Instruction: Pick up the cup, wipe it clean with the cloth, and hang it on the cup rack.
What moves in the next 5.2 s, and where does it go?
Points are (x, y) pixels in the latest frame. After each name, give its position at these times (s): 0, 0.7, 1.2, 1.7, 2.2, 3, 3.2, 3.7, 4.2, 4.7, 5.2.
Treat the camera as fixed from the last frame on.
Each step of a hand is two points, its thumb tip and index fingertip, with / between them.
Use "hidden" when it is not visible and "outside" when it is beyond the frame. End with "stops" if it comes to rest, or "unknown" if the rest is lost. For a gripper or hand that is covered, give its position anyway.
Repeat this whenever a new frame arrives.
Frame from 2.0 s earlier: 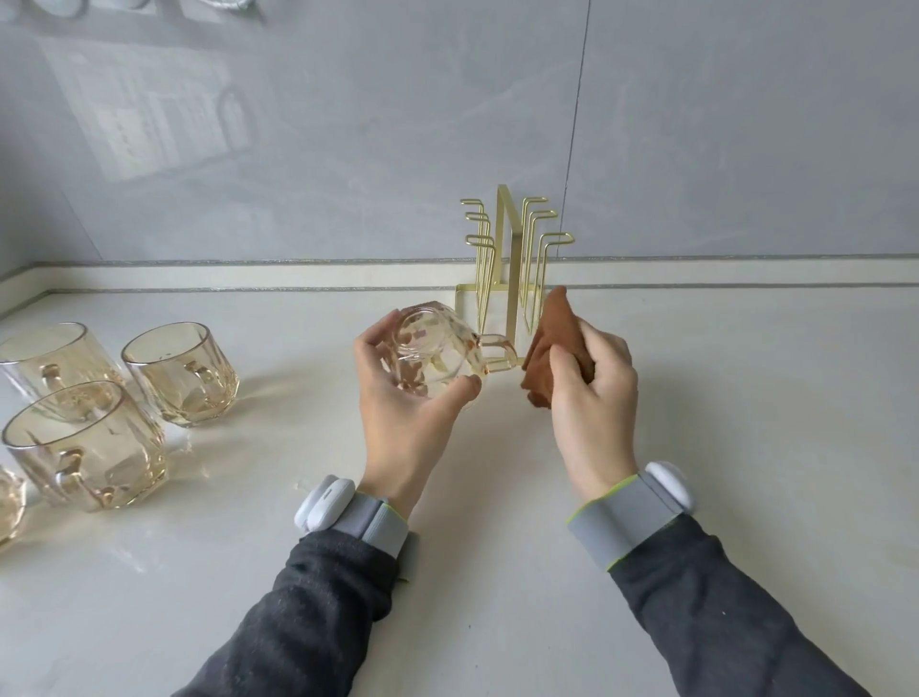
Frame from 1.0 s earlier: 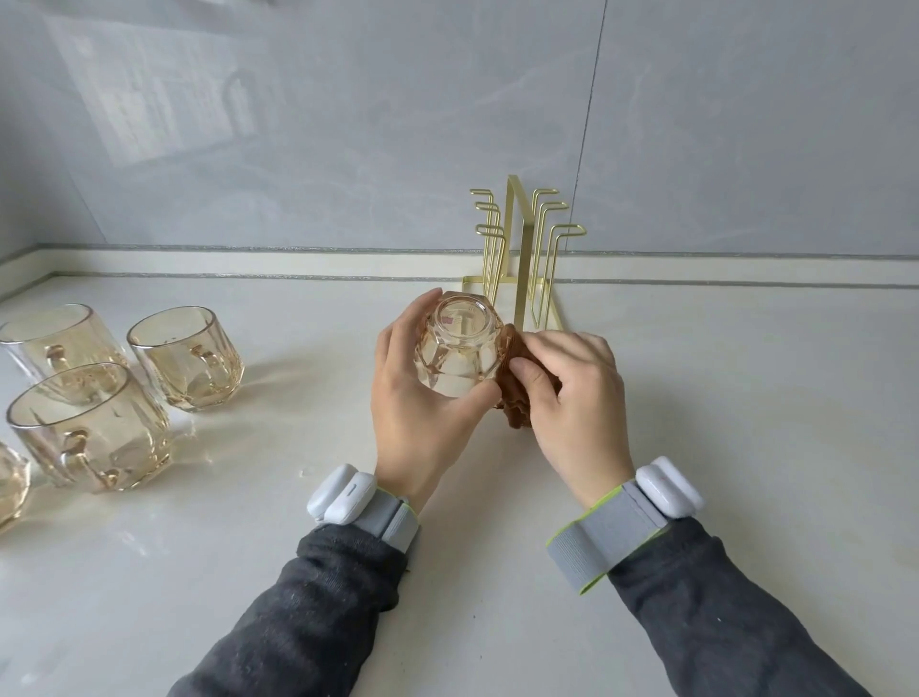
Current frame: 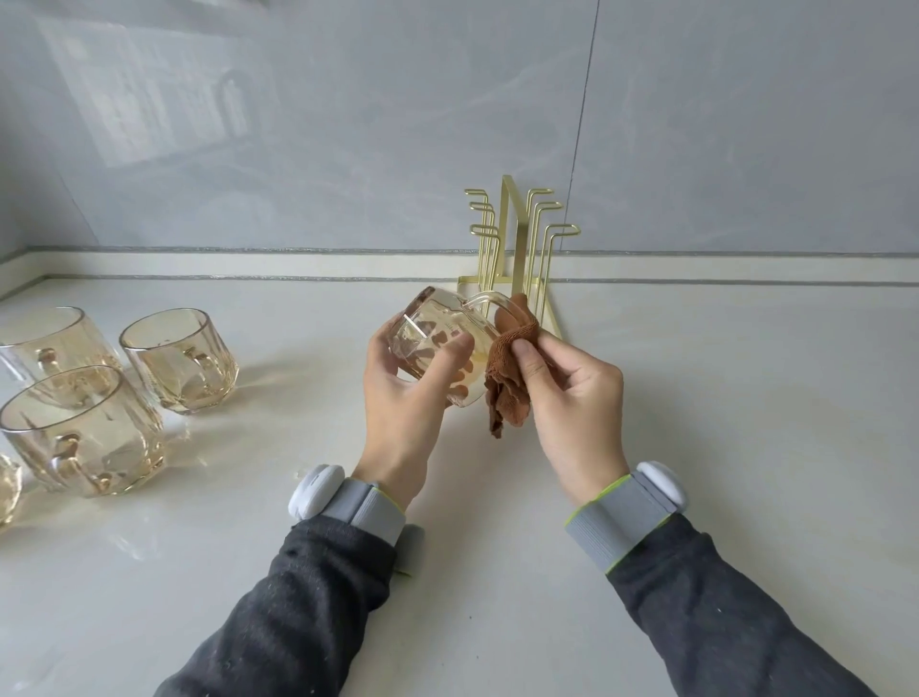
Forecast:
amber glass cup: (439, 342) (455, 345) (430, 341) (442, 340) (423, 344) (444, 342) (446, 342) (470, 354) (482, 364) (479, 362) (416, 329)
brown cloth: (510, 361) (513, 356) (531, 365) (519, 364) (490, 370) (545, 386) (544, 386) (548, 354) (551, 323) (518, 320) (443, 392)
left hand: (468, 337)/(427, 324) (503, 365)/(440, 303) (433, 331)/(425, 334) (445, 337)/(429, 339) (444, 332)/(407, 337) (425, 334)/(446, 333) (426, 332)/(450, 332) (440, 339)/(470, 342) (457, 340)/(477, 348) (459, 341)/(484, 345) (386, 323)/(437, 337)
right hand: (519, 342)/(509, 326) (527, 345)/(519, 311) (561, 325)/(541, 320) (520, 348)/(516, 329) (488, 366)/(480, 351) (561, 324)/(535, 349) (545, 356)/(526, 353) (558, 319)/(528, 313) (550, 324)/(535, 325) (548, 375)/(516, 300) (496, 405)/(428, 360)

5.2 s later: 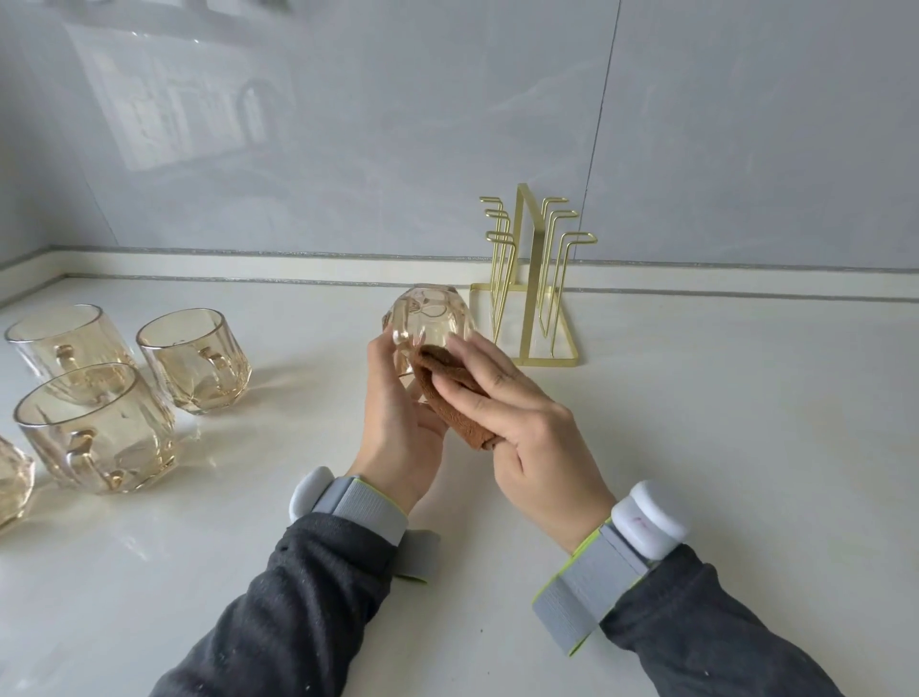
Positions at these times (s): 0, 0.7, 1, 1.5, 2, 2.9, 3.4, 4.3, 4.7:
amber glass cup: (431, 333) (509, 377) (494, 372) (443, 338) (495, 366) (498, 356) (498, 360) (472, 343) (495, 356)
brown cloth: (457, 398) (558, 319) (532, 329) (459, 386) (547, 355) (566, 361) (550, 337) (510, 340) (559, 340)
left hand: (400, 326)/(451, 343) (487, 356)/(509, 356) (476, 352)/(499, 353) (424, 327)/(462, 344) (471, 346)/(503, 357) (467, 327)/(489, 343) (475, 333)/(501, 353) (451, 325)/(481, 341) (475, 336)/(493, 349)
right hand: (510, 412)/(442, 365) (559, 334)/(546, 285) (529, 357)/(533, 303) (470, 407)/(450, 355) (547, 347)/(534, 308) (578, 337)/(559, 319) (553, 359)/(547, 312) (544, 385)/(511, 327) (562, 349)/(551, 313)

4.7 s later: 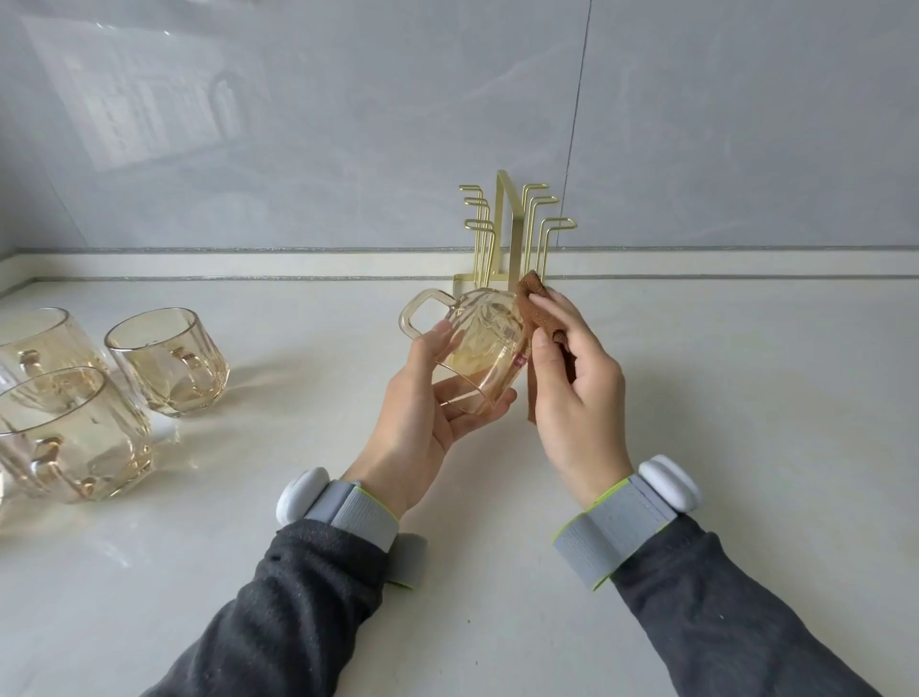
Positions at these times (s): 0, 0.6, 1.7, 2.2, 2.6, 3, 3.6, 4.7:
amber glass cup: (477, 346) (447, 326) (459, 331) (467, 341) (486, 351) (472, 346) (436, 328) (447, 330)
brown cloth: (540, 328) (440, 365) (464, 345) (571, 357) (552, 353) (524, 323) (436, 378) (433, 374)
left hand: (455, 326)/(474, 339) (408, 315)/(454, 326) (421, 305)/(469, 327) (446, 319)/(465, 338) (464, 328)/(485, 344) (451, 324)/(476, 339) (400, 313)/(449, 340) (416, 319)/(468, 334)
right hand: (543, 336)/(530, 300) (489, 382)/(435, 343) (500, 375)/(465, 330) (588, 321)/(577, 317) (546, 322)/(555, 296) (524, 356)/(517, 297) (488, 385)/(427, 354) (467, 398)/(423, 353)

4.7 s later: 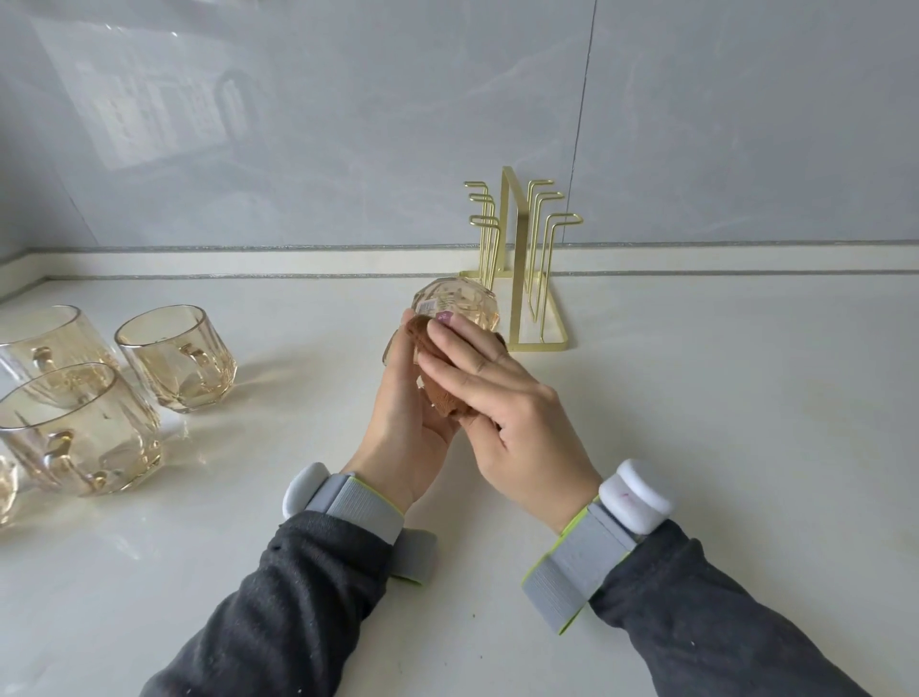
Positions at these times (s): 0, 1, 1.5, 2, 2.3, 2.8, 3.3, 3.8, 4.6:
amber glass cup: (452, 326) (464, 320) (488, 330) (492, 334) (477, 336) (502, 345) (487, 339) (432, 316) (468, 327)
brown cloth: (438, 369) (513, 311) (549, 350) (554, 350) (550, 355) (584, 326) (531, 321) (454, 367) (514, 353)
left hand: (421, 315)/(473, 330) (403, 301)/(476, 331) (416, 305)/(480, 323) (474, 308)/(480, 331) (448, 311)/(476, 337) (473, 321)/(502, 347) (463, 316)/(486, 336) (395, 307)/(453, 336) (445, 310)/(470, 327)
right hand: (472, 393)/(429, 349) (529, 350)/(511, 297) (557, 321)/(548, 296) (549, 324)/(560, 293) (537, 326)/(560, 299) (559, 319)/(597, 304) (550, 341)/(541, 293) (489, 372)/(443, 345) (532, 343)/(522, 292)

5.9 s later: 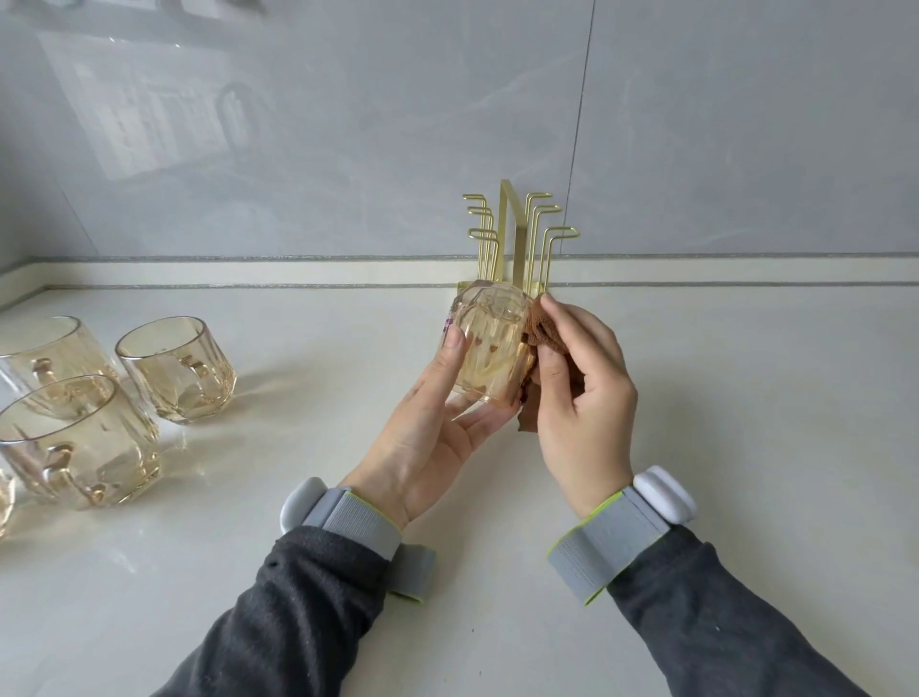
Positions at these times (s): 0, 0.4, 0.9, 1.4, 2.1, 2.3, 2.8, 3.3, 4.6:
amber glass cup: (487, 341) (487, 340) (476, 347) (487, 350) (452, 333) (445, 326) (484, 343) (462, 340) (471, 331)
brown cloth: (543, 362) (542, 359) (535, 354) (550, 348) (443, 385) (448, 384) (541, 347) (481, 332) (535, 382)
left hand: (469, 334)/(503, 341) (466, 333)/(493, 339) (480, 335)/(473, 338) (458, 326)/(489, 347) (421, 323)/(461, 353) (415, 320)/(454, 345) (470, 326)/(481, 340) (441, 326)/(478, 344) (427, 318)/(486, 344)
right hand: (556, 347)/(553, 301) (554, 344)/(551, 300) (540, 344)/(541, 301) (560, 331)/(554, 298) (484, 387)/(437, 369) (502, 383)/(455, 366) (555, 340)/(547, 296) (514, 362)/(476, 319) (534, 347)/(520, 339)

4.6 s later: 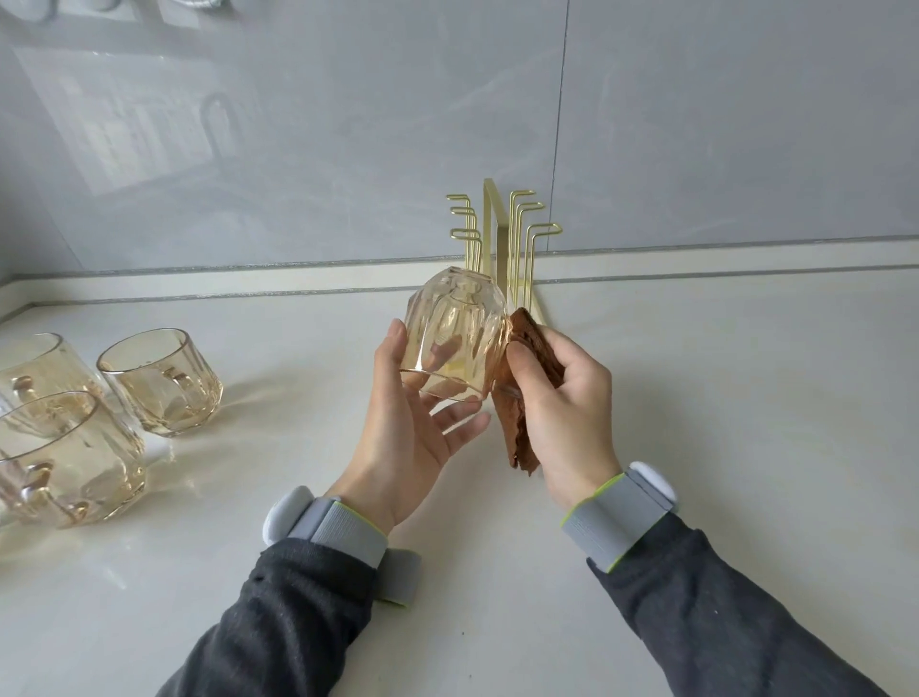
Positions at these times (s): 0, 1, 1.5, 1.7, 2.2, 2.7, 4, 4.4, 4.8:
amber glass cup: (454, 332) (469, 353) (429, 337) (410, 328) (412, 324) (461, 346) (451, 357) (469, 377) (477, 386)
brown cloth: (520, 381) (508, 323) (468, 332) (451, 345) (448, 347) (519, 351) (560, 335) (510, 352) (504, 354)
left hand: (408, 321)/(470, 344) (455, 339)/(478, 359) (413, 326)/(448, 338) (388, 320)/(426, 338) (404, 319)/(430, 333) (469, 349)/(472, 339) (502, 404)/(431, 340) (513, 420)/(455, 340) (508, 431)/(466, 344)
right hand: (518, 345)/(503, 338) (511, 342)/(515, 297) (492, 367)/(459, 322) (480, 382)/(438, 340) (458, 373)/(450, 334) (520, 330)/(516, 298) (588, 313)/(580, 304) (530, 311)/(511, 303) (517, 327)/(481, 328)

